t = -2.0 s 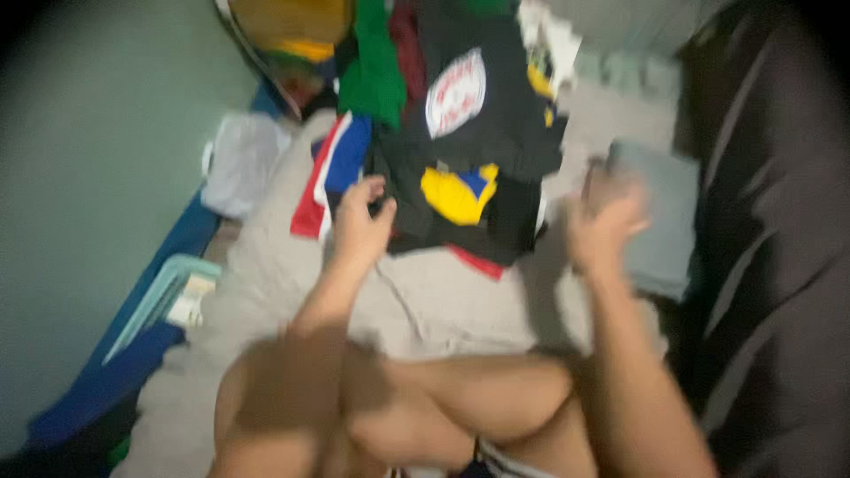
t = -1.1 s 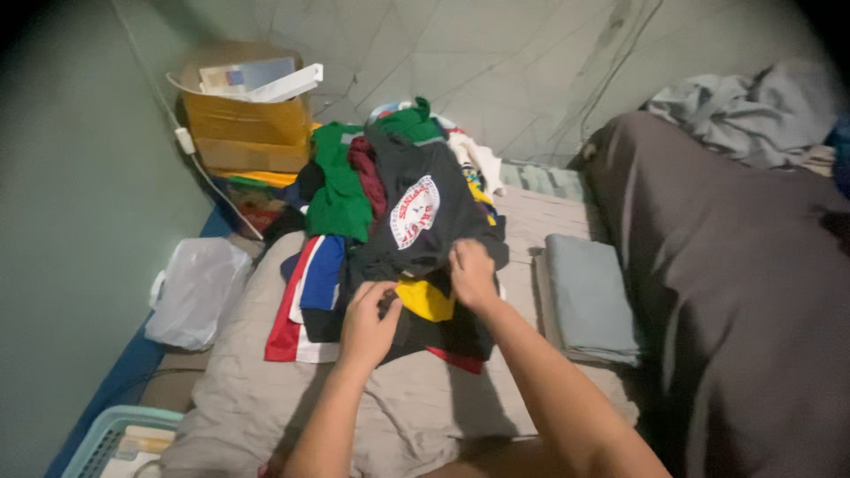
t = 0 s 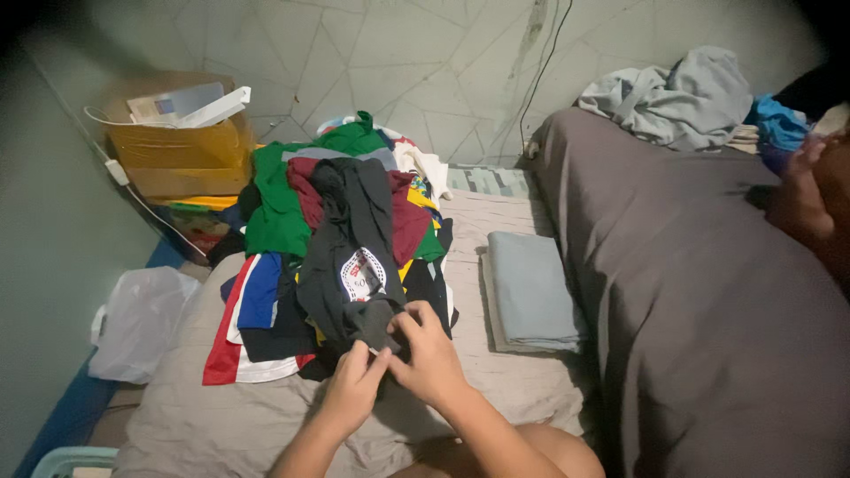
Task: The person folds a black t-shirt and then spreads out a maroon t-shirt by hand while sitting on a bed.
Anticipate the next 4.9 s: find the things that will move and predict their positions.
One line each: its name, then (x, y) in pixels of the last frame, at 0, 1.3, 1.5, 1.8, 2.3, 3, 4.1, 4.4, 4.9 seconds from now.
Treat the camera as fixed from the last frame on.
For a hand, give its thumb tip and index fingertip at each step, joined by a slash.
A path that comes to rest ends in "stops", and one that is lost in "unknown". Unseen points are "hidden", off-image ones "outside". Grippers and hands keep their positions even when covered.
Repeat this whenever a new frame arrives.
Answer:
black t-shirt with round star logo: (353, 266) (359, 274) (361, 275) (360, 276) (365, 276) (361, 275) (364, 290) (358, 284) (352, 288)
left hand: (385, 353)/(370, 365) (357, 354)/(353, 340) (351, 349)/(342, 339) (331, 347)/(338, 318) (342, 344)/(335, 318) (285, 328)/(289, 299) (294, 322)/(294, 313) (329, 315)/(321, 328) (357, 349)/(347, 305)
right hand: (384, 358)/(393, 329) (405, 332)/(412, 333) (407, 333)/(414, 332) (439, 337)/(426, 319) (449, 308)/(445, 299) (461, 293)/(456, 287) (460, 300)/(459, 300) (433, 311)/(433, 317) (430, 313)/(429, 318)

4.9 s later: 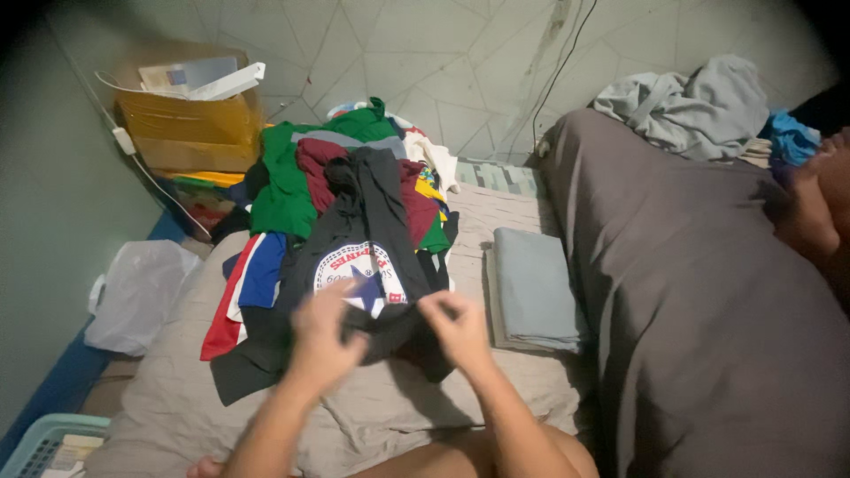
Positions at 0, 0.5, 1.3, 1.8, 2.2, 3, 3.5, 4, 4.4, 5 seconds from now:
black t-shirt with round star logo: (356, 266) (349, 265) (349, 272) (350, 270) (346, 272) (347, 277) (341, 285) (335, 291) (345, 323) (306, 319)
left hand: (354, 329)/(348, 284) (357, 314)/(360, 308) (366, 342)/(376, 307) (382, 336)/(379, 336) (352, 325)/(356, 311) (338, 324)/(343, 309) (352, 334)/(365, 342) (324, 334)/(338, 343) (234, 331)/(282, 326) (37, 288)/(94, 263)
right hand: (429, 299)/(427, 304) (422, 337)/(415, 324) (430, 318)/(423, 312) (425, 310)/(425, 300) (395, 355)/(420, 340) (434, 302)/(431, 301) (423, 294)/(419, 285) (409, 332)/(400, 316) (404, 380)/(392, 358) (541, 304)/(528, 266)

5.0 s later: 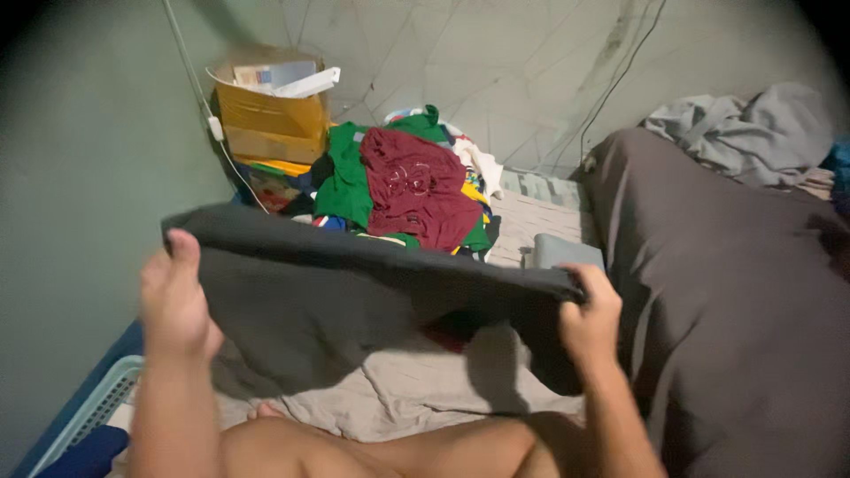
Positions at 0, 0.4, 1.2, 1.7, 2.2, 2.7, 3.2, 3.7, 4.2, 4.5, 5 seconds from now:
black t-shirt with round star logo: (365, 289) (381, 267) (406, 111) (420, 289) (430, 294) (444, 281) (432, 286) stops
left hand: (171, 236)/(207, 224) (134, 122)/(159, 161) (200, 75)/(207, 84) (251, 323)/(242, 331) (312, 318)/(301, 324) (349, 308)/(343, 313) (319, 327)/(304, 339) (297, 340)/(304, 324) (314, 338)/(297, 329) (312, 324)/(302, 309) (311, 333)/(296, 315)
right hand: (578, 303)/(568, 266) (651, 294)/(645, 281) (706, 137)/(702, 129) (593, 352)/(580, 341) (540, 377)/(528, 330) (371, 373)/(373, 340) (373, 352)/(388, 356) (379, 373)/(374, 332) (369, 372)/(367, 359) stops

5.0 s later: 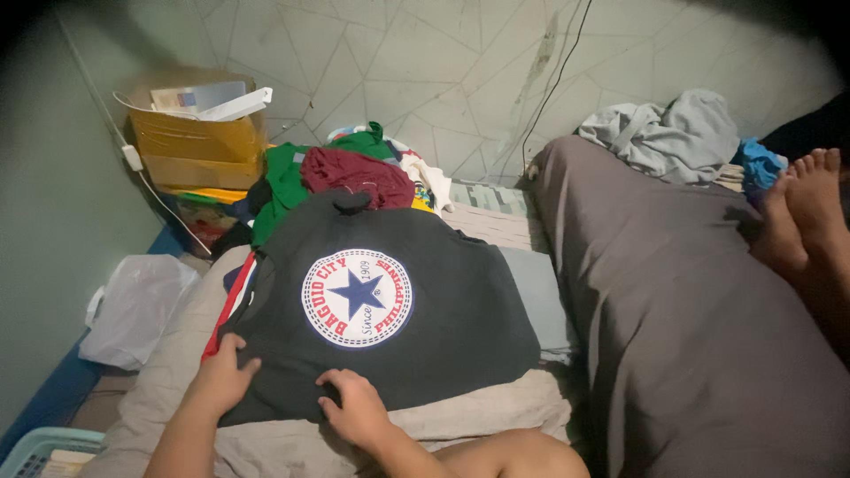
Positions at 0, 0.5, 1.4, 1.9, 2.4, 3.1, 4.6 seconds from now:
left hand: (256, 364)/(238, 347) (222, 409)/(220, 352) (223, 420)/(212, 408) (236, 365)/(220, 382) (227, 347)/(228, 350) (234, 382)/(215, 381) (246, 346)/(241, 332)
right hand: (323, 404)/(321, 381) (320, 411)/(322, 383) (323, 422)/(323, 386) (326, 420)/(327, 391) (338, 380)/(337, 370) (326, 388)/(332, 364) (337, 381)/(334, 357)

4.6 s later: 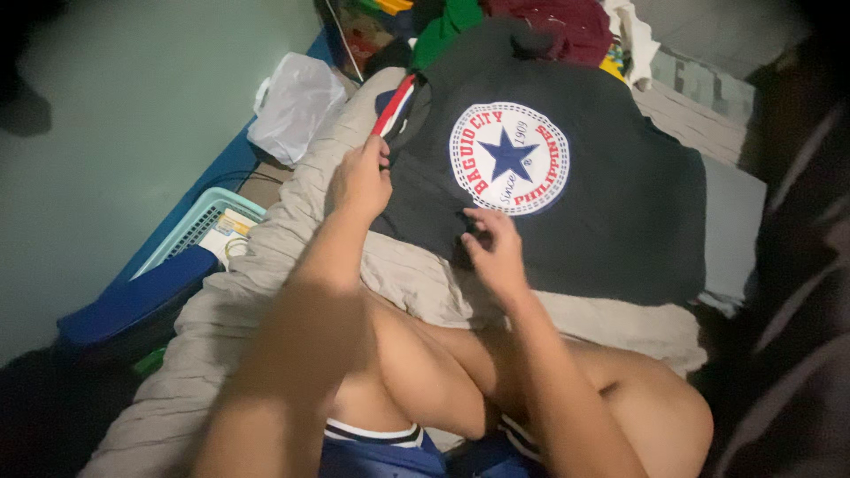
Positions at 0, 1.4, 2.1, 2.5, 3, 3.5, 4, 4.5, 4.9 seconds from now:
black t-shirt with round star logo: (538, 173) (542, 162) (537, 163) (541, 166) (546, 163) (552, 153) (557, 168) (558, 167) (548, 153)
left hand: (387, 172)/(386, 155) (356, 160)/(360, 155) (374, 176)/(382, 156) (378, 166)/(387, 151) (370, 153)/(386, 147) (349, 144)/(366, 145) (362, 150)/(365, 146) (379, 145)/(383, 142) (387, 117)/(387, 114)
right hand: (467, 236)/(470, 211) (685, 270)/(679, 272) (652, 259)/(675, 259) (683, 266)/(677, 271) (684, 261)/(671, 261) (733, 270)/(733, 270) (770, 279)/(741, 284) (743, 264)/(750, 265) (740, 216)/(736, 225)

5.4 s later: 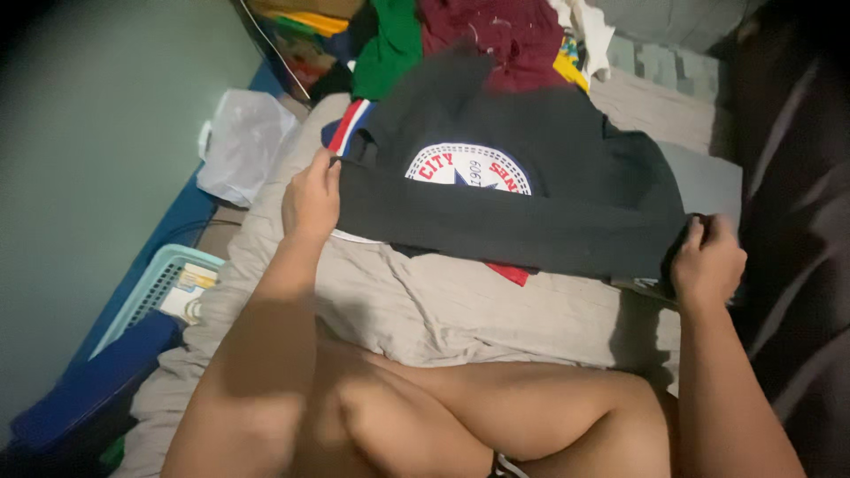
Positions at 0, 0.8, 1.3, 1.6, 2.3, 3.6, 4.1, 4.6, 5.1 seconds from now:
black t-shirt with round star logo: (502, 179) (505, 182) (494, 217) (491, 225) (492, 222) stops
left hand: (335, 162)/(330, 157) (351, 182)/(327, 180) (324, 222)/(301, 216) (328, 245)/(298, 227) (330, 271)/(308, 230) (605, 272)/(607, 253) (626, 267)/(618, 258) (647, 266)/(643, 263) (665, 284)/(682, 273)
right hand: (699, 220)/(704, 223) (665, 226)/(695, 235) (670, 264)/(696, 268) (659, 277)/(683, 285) (646, 299)/(673, 294) (668, 282)/(688, 273) (681, 287)/(703, 292) (651, 313)/(665, 303) (657, 317)/(675, 299)

